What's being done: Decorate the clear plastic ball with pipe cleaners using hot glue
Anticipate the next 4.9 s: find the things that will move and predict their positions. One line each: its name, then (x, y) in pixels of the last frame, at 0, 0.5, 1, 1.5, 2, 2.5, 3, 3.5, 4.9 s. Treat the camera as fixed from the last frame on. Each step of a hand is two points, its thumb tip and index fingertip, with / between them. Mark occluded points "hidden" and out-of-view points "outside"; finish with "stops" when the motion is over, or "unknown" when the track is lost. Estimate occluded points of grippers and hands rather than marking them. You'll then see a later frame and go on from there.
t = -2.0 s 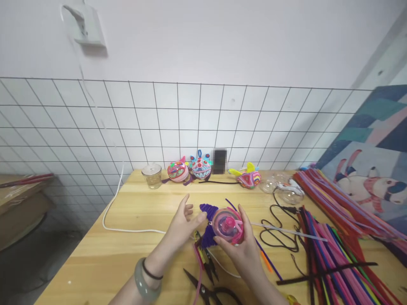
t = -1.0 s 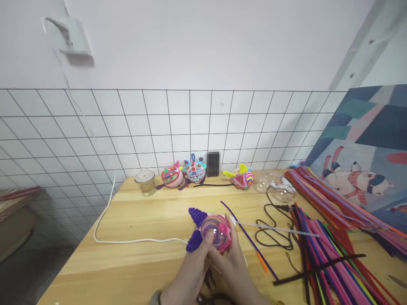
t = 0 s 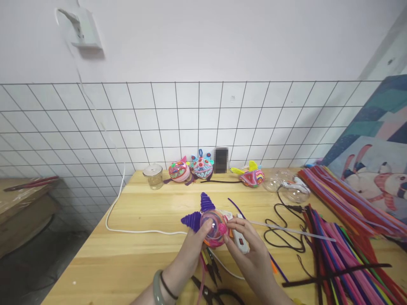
left hand: (212, 219)/(216, 214) (212, 220)/(216, 215) (212, 221)/(216, 215) (212, 222)/(216, 214) (213, 224)/(218, 217) (213, 223)/(219, 217) (212, 222)/(218, 217) (213, 223)/(220, 217) (212, 224)/(208, 204)

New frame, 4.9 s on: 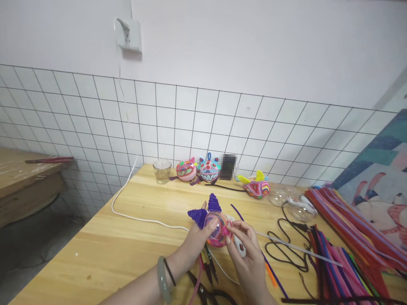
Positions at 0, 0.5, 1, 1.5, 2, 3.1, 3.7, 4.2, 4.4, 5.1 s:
left hand: (216, 219)/(213, 203) (215, 220)/(208, 202) (214, 219)/(208, 201) (214, 219)/(211, 204) (215, 220)/(219, 213) (220, 224)/(222, 214) (228, 233)/(227, 218) (225, 234)/(224, 221) (224, 234)/(224, 222) (222, 231)/(222, 219)

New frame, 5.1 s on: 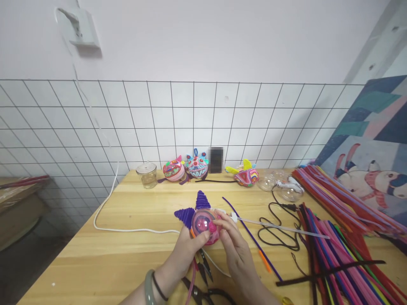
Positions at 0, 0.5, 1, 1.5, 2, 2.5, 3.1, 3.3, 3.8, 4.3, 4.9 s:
clear plastic ball decorated with pink and purple pipe cleaners: (205, 225) (189, 212) (176, 208) (173, 225) (174, 227) (175, 229) (177, 230) (180, 233) (188, 240) stops
left hand: (210, 230)/(210, 216) (196, 215)/(191, 203) (178, 208)/(174, 198) (175, 225)/(171, 213) (176, 228)/(174, 217) (177, 229)/(175, 216) (179, 232)/(177, 220) (186, 238)/(181, 225) (197, 249)/(193, 232) stops
right hand: (220, 231)/(211, 224) (239, 209)/(241, 203) (216, 224)/(220, 212) (211, 231)/(216, 215) (218, 232)/(213, 221) (209, 233)/(212, 220) (209, 236)/(211, 235) (203, 249)/(202, 245) (201, 253)/(200, 252) (203, 252)/(198, 244) (203, 252)/(199, 248)

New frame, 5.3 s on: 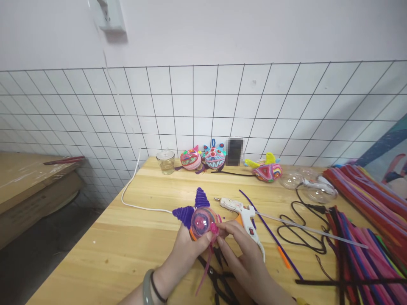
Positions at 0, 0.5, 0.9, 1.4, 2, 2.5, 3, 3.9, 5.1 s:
clear plastic ball decorated with pink and purple pipe cleaners: (203, 224) (204, 223) (202, 222) (203, 222) (203, 222) (198, 218) (194, 213) (187, 208) (189, 210)
left hand: (213, 229)/(207, 218) (214, 229)/(207, 216) (213, 228)/(206, 215) (211, 228)/(204, 215) (211, 229)/(204, 216) (198, 216)/(202, 208) (193, 212)/(197, 204) (186, 206)/(189, 199) (188, 207)/(191, 200)
right hand: (221, 239)/(215, 229) (221, 237)/(217, 238) (220, 231)/(217, 235) (222, 232)/(220, 240) (218, 232)/(217, 235) (225, 227)/(228, 249) (227, 222)/(229, 232) (217, 237)/(209, 239) (229, 224)/(221, 218)

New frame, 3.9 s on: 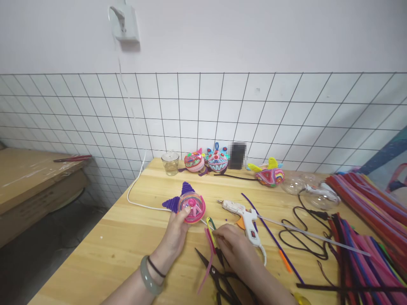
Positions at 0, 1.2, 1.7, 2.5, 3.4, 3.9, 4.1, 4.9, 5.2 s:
clear plastic ball decorated with pink and purple pipe cleaners: (191, 208) (194, 210) (195, 210) (198, 214) (197, 213) (199, 215) (200, 215) (207, 223) (208, 225)
left hand: (190, 206)/(194, 199) (193, 207)/(195, 200) (194, 208)/(196, 201) (202, 215)/(199, 204) (201, 213)/(197, 204) (202, 216)/(199, 205) (204, 217)/(200, 207) (217, 231)/(213, 217) (219, 232)/(215, 218)
right hand: (219, 237)/(212, 239) (231, 226)/(223, 220) (230, 223)/(224, 222) (224, 231)/(217, 229) (217, 292)/(208, 301) (229, 236)/(228, 241) (230, 229)/(225, 229) (220, 232)/(220, 236) (219, 233)/(221, 237)

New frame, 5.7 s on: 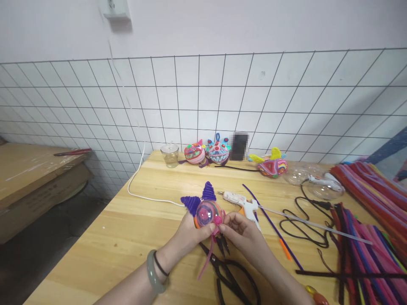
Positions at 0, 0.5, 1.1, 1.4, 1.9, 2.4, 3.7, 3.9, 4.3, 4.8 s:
left hand: (220, 223)/(218, 211) (219, 223)/(217, 211) (220, 225)/(220, 213) (220, 226)/(219, 213) (218, 223)/(217, 211) (220, 225)/(219, 213) (221, 224)/(219, 214) (219, 224)/(218, 212) (220, 224)/(219, 213) (211, 216)/(215, 209)
right hand: (218, 224)/(223, 228) (218, 225)/(224, 229) (218, 225)/(225, 230) (218, 226)/(225, 230) (218, 224)/(224, 228) (218, 225)/(224, 229) (218, 224)/(225, 230) (218, 224)/(225, 230) (217, 225)/(224, 230) (225, 219)/(224, 228)

